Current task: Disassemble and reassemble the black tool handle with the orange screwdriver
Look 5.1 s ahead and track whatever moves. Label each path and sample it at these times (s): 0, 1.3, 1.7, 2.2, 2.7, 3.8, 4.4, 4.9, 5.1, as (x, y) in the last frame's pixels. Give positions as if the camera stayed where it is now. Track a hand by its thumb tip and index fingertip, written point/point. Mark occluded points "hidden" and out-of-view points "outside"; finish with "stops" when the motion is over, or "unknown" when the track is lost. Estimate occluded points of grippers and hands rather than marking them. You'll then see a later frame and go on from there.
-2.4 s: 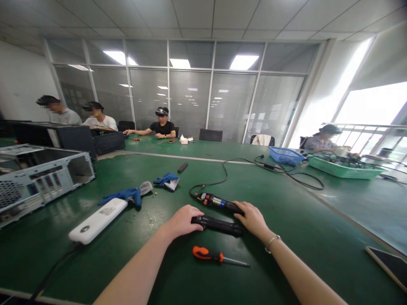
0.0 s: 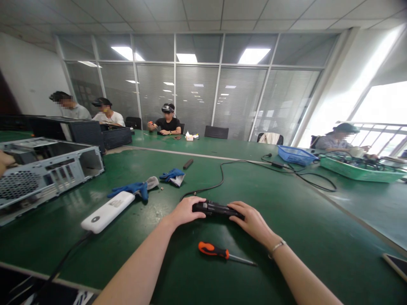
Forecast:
orange and black screwdriver: (223, 253) (227, 221) (243, 205) (236, 207) (237, 207) (234, 208) (218, 204) stops
black tool handle cover: (217, 208) (218, 212) (225, 214) (225, 214) (226, 214) (224, 210) (215, 211) stops
black corded electric tool body: (223, 212) (225, 215) (230, 216) (230, 217) (231, 217) (229, 213) (232, 215) stops
left hand: (204, 217)/(207, 202) (207, 215)/(212, 205) (211, 219)/(214, 209) (212, 218)/(215, 209) (211, 217)/(215, 215) (210, 211)/(216, 205) stops
right hand: (232, 217)/(227, 207) (223, 220)/(222, 207) (244, 211)/(258, 196) (238, 212)/(249, 199) (240, 211)/(251, 197) (238, 213)/(246, 201) (221, 211)/(216, 198) (222, 211)/(223, 194) (221, 213)/(220, 195)

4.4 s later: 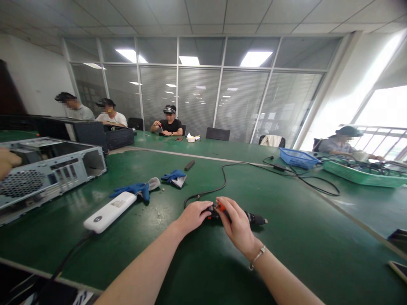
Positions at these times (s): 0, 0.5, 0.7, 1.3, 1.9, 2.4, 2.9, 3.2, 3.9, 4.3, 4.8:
orange and black screwdriver: (220, 206) (224, 206) (221, 208) (219, 211) (219, 212) (222, 213) (220, 218) (222, 215) (234, 203) (240, 199) (239, 199)
black tool handle cover: (217, 213) (219, 215) (216, 215) hidden hidden hidden hidden hidden (227, 218) (229, 219) (229, 221)
left hand: (211, 214)/(215, 207) (211, 215)/(216, 207) (211, 215)/(217, 209) (212, 216)/(217, 209) (213, 218)/(218, 209) (214, 219)/(218, 212) (212, 217)/(218, 210) (214, 219)/(218, 213) (216, 223)/(218, 214) (218, 225)/(220, 217) (218, 227)/(221, 218)
right hand: (223, 213)/(218, 200) (223, 212)/(225, 196) (223, 215)/(222, 197) (223, 218)/(219, 207) (223, 220)/(218, 206) (223, 220)/(221, 204) (220, 221)/(216, 208) (224, 222)/(223, 205) (236, 208)/(249, 192) (241, 201)/(257, 186) (239, 200)/(251, 185)

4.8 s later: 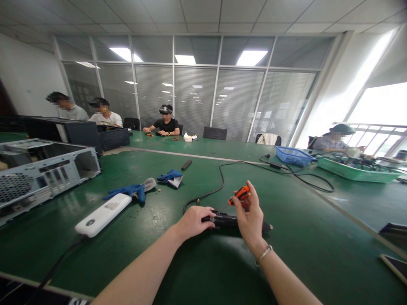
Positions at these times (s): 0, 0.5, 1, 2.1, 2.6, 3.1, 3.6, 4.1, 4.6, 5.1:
orange and black screwdriver: (235, 198) (228, 200) (229, 197) (227, 196) (228, 195) (228, 199) (227, 201) (227, 201) (228, 205) (221, 208)
left hand: (215, 227)/(217, 218) (214, 226)/(217, 217) (214, 226)/(217, 217) (214, 227)/(217, 218) (214, 226)/(217, 218) (213, 227)/(217, 218) (209, 223)/(214, 213) (205, 223)/(206, 214) (210, 226)/(212, 216) (206, 223)/(210, 217)
right hand: (235, 199)/(247, 184) (228, 204)/(233, 187) (231, 201)/(239, 183) (224, 201)/(233, 183) (230, 199)/(237, 182) (227, 203)/(236, 186) (228, 204)/(234, 188) (229, 205)/(234, 188) (230, 210)/(241, 196) (225, 215)/(230, 201)

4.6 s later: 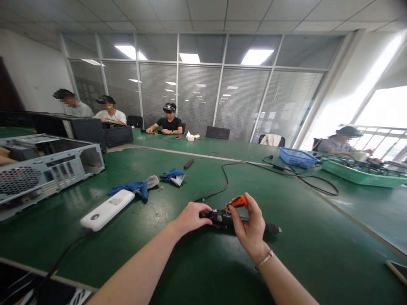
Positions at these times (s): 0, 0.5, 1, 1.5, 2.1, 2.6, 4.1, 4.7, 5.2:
orange and black screwdriver: (231, 204) (224, 206) (213, 207) (212, 200) (212, 201) (212, 204) (218, 219) (222, 246) (225, 247)
black tool handle cover: (227, 218) (226, 218) (242, 223) (240, 220) (240, 220) (241, 221) (245, 223) (234, 219) (230, 218)
black corded electric tool body: (238, 224) (239, 223) (244, 225) (244, 223) (246, 222) (246, 223) (247, 226) (245, 222) (245, 223)
left hand: (212, 224)/(214, 214) (207, 222)/(212, 215) (206, 217)/(210, 219) stops
right hand: (233, 209)/(245, 196) (227, 213)/(233, 200) (213, 211)/(211, 198) (212, 205)/(209, 191) (214, 209)/(212, 192) (213, 209)/(211, 194) (215, 222)/(210, 204) (223, 251)/(212, 241) (230, 234)/(224, 223)

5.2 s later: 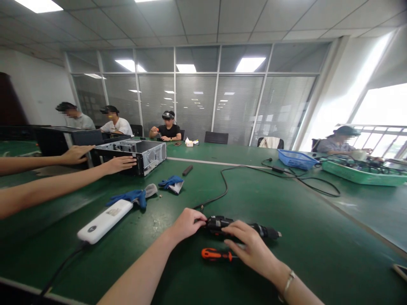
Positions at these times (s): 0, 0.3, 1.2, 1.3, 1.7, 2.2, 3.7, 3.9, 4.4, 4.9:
black tool handle cover: (229, 225) (233, 225) (316, 220) (323, 219) (325, 217) hidden (224, 220) (222, 228) (224, 231) (225, 232)
black corded electric tool body: (241, 230) (241, 229) (328, 230) (336, 230) (335, 228) (334, 233) (334, 233) (334, 233) (334, 233) (329, 232)
left hand: (205, 223)/(210, 223) (205, 222)/(209, 222) (205, 222)/(208, 223) (205, 222)/(208, 222) (205, 222)/(209, 223) (205, 222)/(208, 223) (207, 229)/(210, 211) (208, 237)/(211, 216) (209, 240)/(211, 222) (209, 241)/(211, 223)
right hand: (228, 242)/(222, 231) (247, 233)/(241, 223) unknown

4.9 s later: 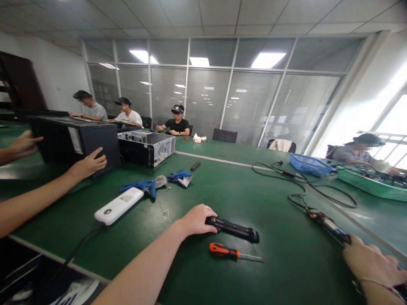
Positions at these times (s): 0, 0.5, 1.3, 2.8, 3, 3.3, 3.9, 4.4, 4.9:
black tool handle cover: (233, 229) (236, 231) (231, 218) (227, 213) (228, 214) (231, 218) stops
black corded electric tool body: (346, 241) (258, 214) (252, 222) (246, 216) (246, 217) (249, 224) (253, 222) (258, 225) (256, 225)
left hand: (217, 235)/(219, 219) (221, 236)/(224, 219) (221, 230)/(222, 211) (210, 220)/(218, 205) (210, 220)/(218, 205) (215, 224)/(223, 208) stops
right hand: (342, 239)/(341, 238) (261, 220)/(256, 211) (242, 228)/(237, 215) (240, 223)/(236, 212) (242, 223)/(237, 213) (247, 227)/(241, 216) stops

